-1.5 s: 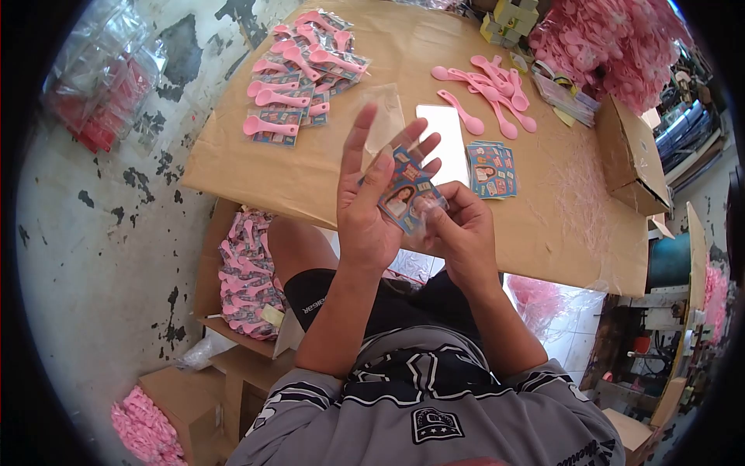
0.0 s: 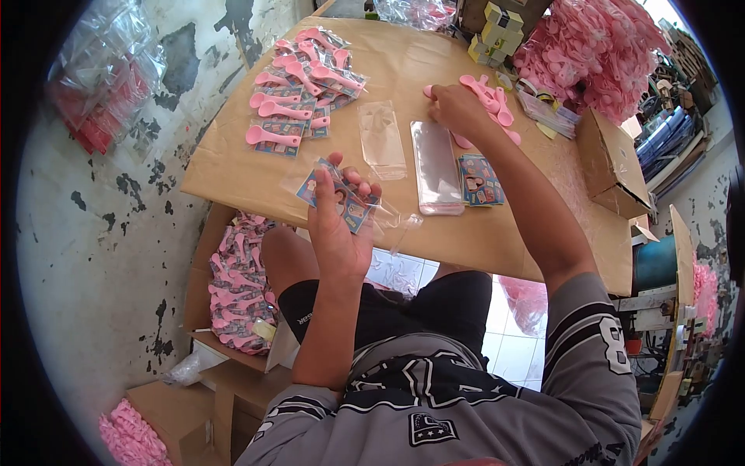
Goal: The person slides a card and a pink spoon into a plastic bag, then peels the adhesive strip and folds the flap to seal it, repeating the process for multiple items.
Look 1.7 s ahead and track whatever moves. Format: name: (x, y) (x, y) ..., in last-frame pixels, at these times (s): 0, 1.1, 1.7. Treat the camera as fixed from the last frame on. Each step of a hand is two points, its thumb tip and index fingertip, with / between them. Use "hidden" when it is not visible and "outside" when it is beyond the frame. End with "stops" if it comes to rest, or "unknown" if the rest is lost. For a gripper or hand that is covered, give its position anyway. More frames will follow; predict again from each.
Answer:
blue printed card: (338, 196) (360, 181) (405, 196)
clear plastic bag: (349, 203) (373, 187) (417, 207)
pink plastic spoon: (454, 132) (405, 193) (404, 184)
left hand: (317, 172)/(338, 156) (334, 165)/(351, 144) (397, 174)/(418, 161)
right hand: (434, 110)/(431, 97) (449, 214)/(445, 207) (434, 223)/(455, 192)

